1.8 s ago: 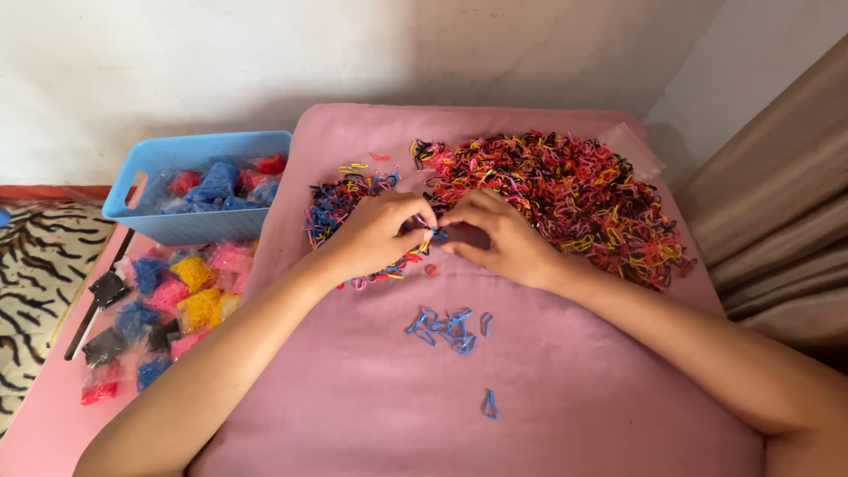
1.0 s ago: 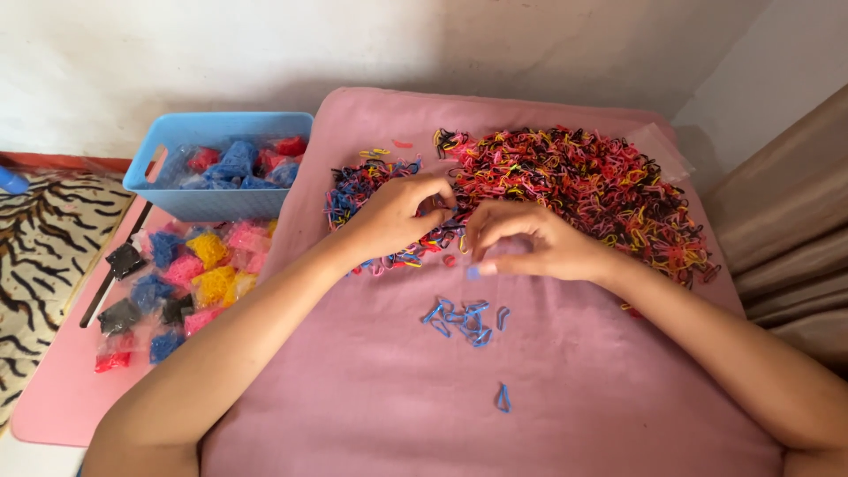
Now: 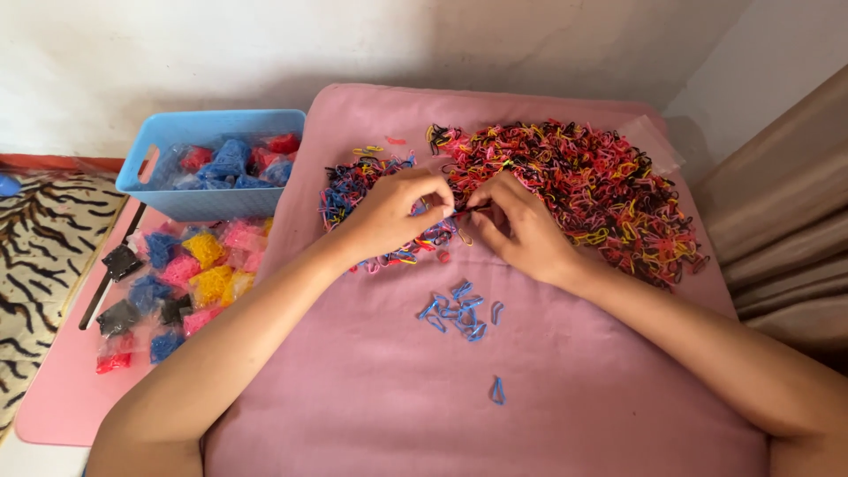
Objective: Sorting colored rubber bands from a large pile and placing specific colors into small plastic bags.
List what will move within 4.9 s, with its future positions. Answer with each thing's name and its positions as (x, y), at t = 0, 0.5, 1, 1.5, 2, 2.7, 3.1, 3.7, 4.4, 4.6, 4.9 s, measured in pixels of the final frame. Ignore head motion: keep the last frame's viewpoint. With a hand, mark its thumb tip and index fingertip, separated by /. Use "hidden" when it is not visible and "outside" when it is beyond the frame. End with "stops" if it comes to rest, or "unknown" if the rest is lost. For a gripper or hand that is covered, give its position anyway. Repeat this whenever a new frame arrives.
blue rubber band: hidden (473, 205) (464, 230) (473, 245) (466, 310) hidden hidden hidden hidden hidden hidden
left hand: (448, 209)/(451, 208) (454, 228)/(467, 193) (451, 220)/(451, 219) (446, 206)/(447, 202) (442, 207)/(442, 201) (451, 213)/(455, 209) (459, 242)/(471, 234) (414, 191)/(439, 184) (431, 206)/(424, 204) (444, 211)/(444, 209) (456, 223)/(455, 224)
right hand: (475, 216)/(471, 206) (482, 212)/(483, 210) (469, 229)/(465, 222) (478, 245)/(466, 244) (486, 298)/(468, 299) (478, 217)/(475, 201) (494, 190)/(490, 184) (452, 239)/(437, 238) (463, 223)/(455, 215) (471, 222)/(467, 205) (468, 227)/(464, 220)

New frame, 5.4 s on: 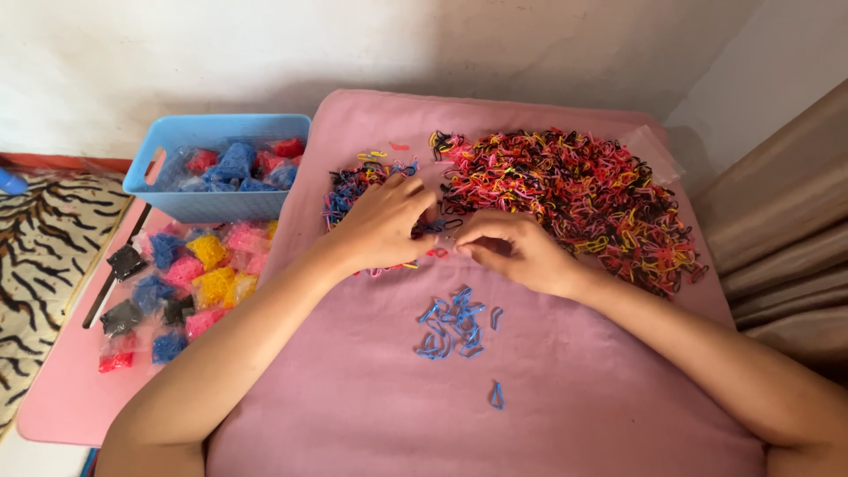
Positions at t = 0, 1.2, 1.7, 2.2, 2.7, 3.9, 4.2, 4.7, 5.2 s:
blue rubber band: hidden (471, 226) (462, 293) hidden hidden hidden hidden hidden hidden
left hand: (433, 241)/(423, 220) (445, 222)/(450, 209) (433, 233)/(406, 198) (412, 246)/(403, 201) (409, 221)/(408, 204) (426, 211)/(428, 203) (427, 212)/(429, 201) (426, 203)/(426, 202) (424, 233)/(412, 210)
right hand: (463, 249)/(452, 248) (480, 225)/(476, 218) (465, 255)/(447, 256) (460, 234)/(446, 230) (435, 223)/(435, 216) (451, 204)/(445, 196) (457, 203)/(445, 188) (451, 201)/(446, 194) (460, 184)/(450, 176)

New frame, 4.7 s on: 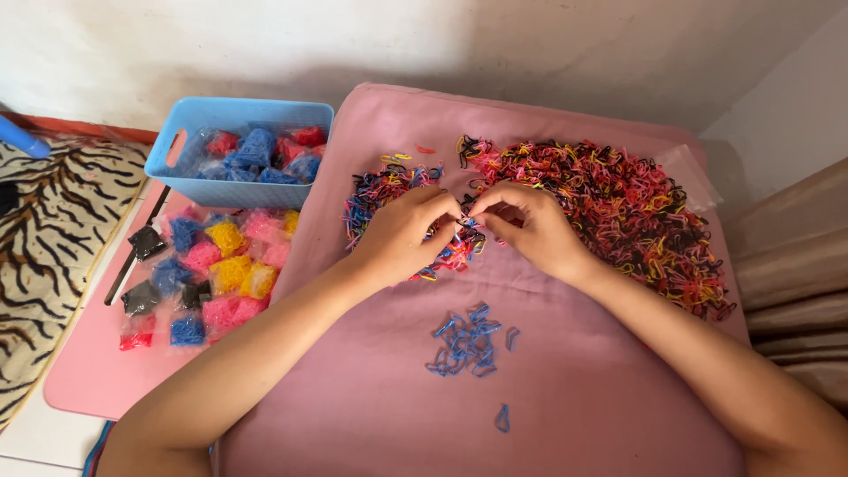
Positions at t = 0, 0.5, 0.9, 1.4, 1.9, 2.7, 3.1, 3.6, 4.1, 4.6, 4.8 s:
blue rubber band: hidden hidden hidden (459, 225) (454, 225) (478, 312) hidden hidden hidden hidden hidden
left hand: (454, 222)/(454, 221) (448, 249)/(438, 224) (448, 240)/(445, 226) (449, 233)/(447, 226) (448, 235)/(453, 221) (452, 235)/(448, 212) (453, 256)/(460, 221) (453, 249)/(451, 216) (447, 234)/(445, 228) (456, 232)/(453, 223) (455, 231)/(451, 224)
right hand: (479, 219)/(474, 212) (489, 202)/(480, 192) (469, 236)/(460, 221) (478, 227)/(472, 224) (469, 224)/(461, 218) (474, 284)/(463, 289) (490, 250)/(480, 244) (481, 243)/(459, 237) (482, 225)/(475, 208) (477, 219)/(472, 218) (487, 212)/(479, 208)

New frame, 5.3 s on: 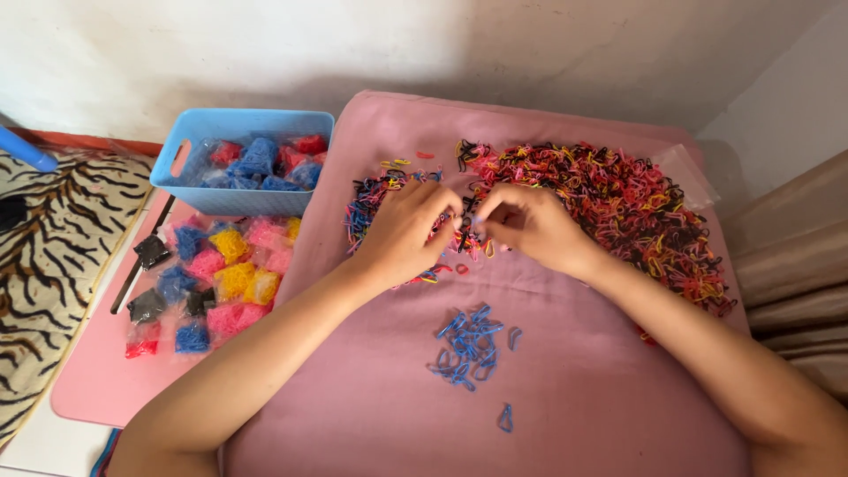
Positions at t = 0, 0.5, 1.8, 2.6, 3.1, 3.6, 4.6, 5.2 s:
left hand: (452, 223)/(454, 218) (443, 195)/(446, 196) (438, 195)/(446, 191) (458, 217)/(456, 221) (455, 218)/(455, 223) (458, 223)/(459, 227) (456, 217)/(455, 219) (459, 225)/(469, 217)
right hand: (488, 228)/(476, 221) (451, 261)/(439, 251) (434, 307)/(420, 297) (478, 222)/(474, 209) (475, 223)/(473, 195) (474, 227)/(467, 212) (485, 205)/(483, 195) (481, 215)/(476, 205)

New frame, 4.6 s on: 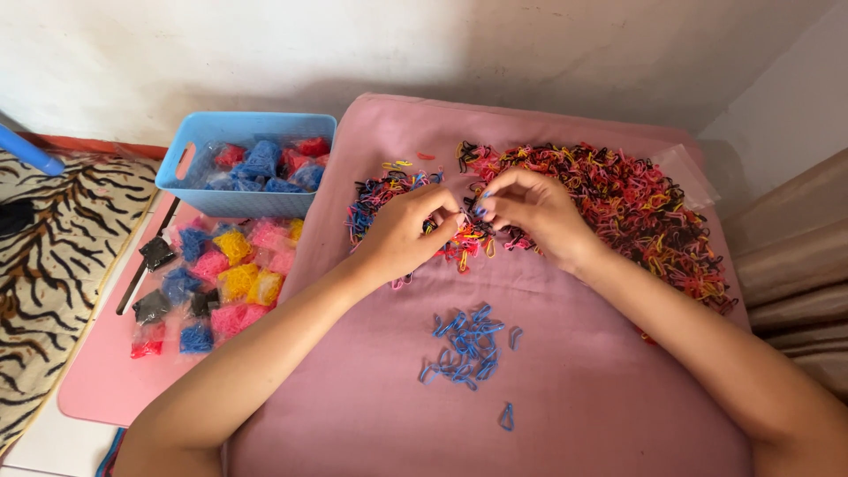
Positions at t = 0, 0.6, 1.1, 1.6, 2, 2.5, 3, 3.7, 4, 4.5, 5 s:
blue rubber band: (480, 211) (473, 217) (475, 218) (473, 205) (473, 215) (480, 213) (486, 232) hidden hidden hidden hidden
left hand: (457, 217)/(456, 220) (460, 226)/(470, 218) (462, 225)/(468, 223) (458, 215)/(459, 208) (461, 218)/(463, 210) (457, 218)/(462, 212) (464, 264)/(480, 277) (443, 239)/(461, 214) (434, 224)/(453, 208) (447, 232)/(439, 205) (449, 232)/(450, 226)
right hand: (485, 206)/(484, 196) (481, 216)/(477, 206) (477, 218)/(474, 206) (484, 210)/(481, 198) (479, 218)/(473, 206) (484, 211)/(479, 197) (491, 230)/(483, 219) (462, 248)/(457, 247) (475, 242)/(464, 247) (473, 234)/(454, 227) (470, 237)/(465, 223)

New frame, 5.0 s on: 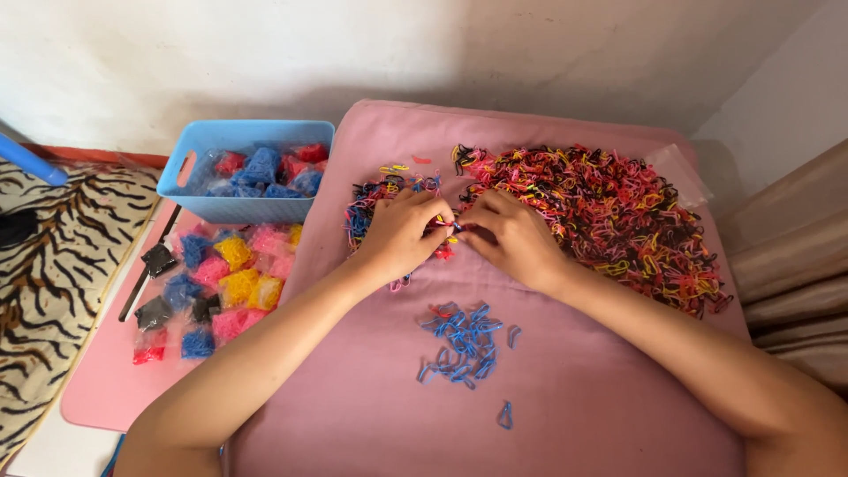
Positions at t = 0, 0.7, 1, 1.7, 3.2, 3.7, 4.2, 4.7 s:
clump of mixed rubber bands: hidden hidden hidden hidden (426, 210) (438, 212) (448, 226) (452, 230)
left hand: (445, 232)/(446, 227) (444, 234)/(443, 226) (447, 230)/(443, 225) (447, 221)/(447, 216) (440, 221)/(422, 179) (434, 222)/(440, 203) (447, 237)/(458, 196) (451, 241)/(472, 184)
right hand: (466, 236)/(461, 223) (478, 220)/(471, 206) (464, 239)/(458, 231) (477, 224)/(471, 220) (466, 221)/(458, 208) (473, 219)/(463, 208) (461, 232)/(460, 207) (459, 229)/(463, 221)

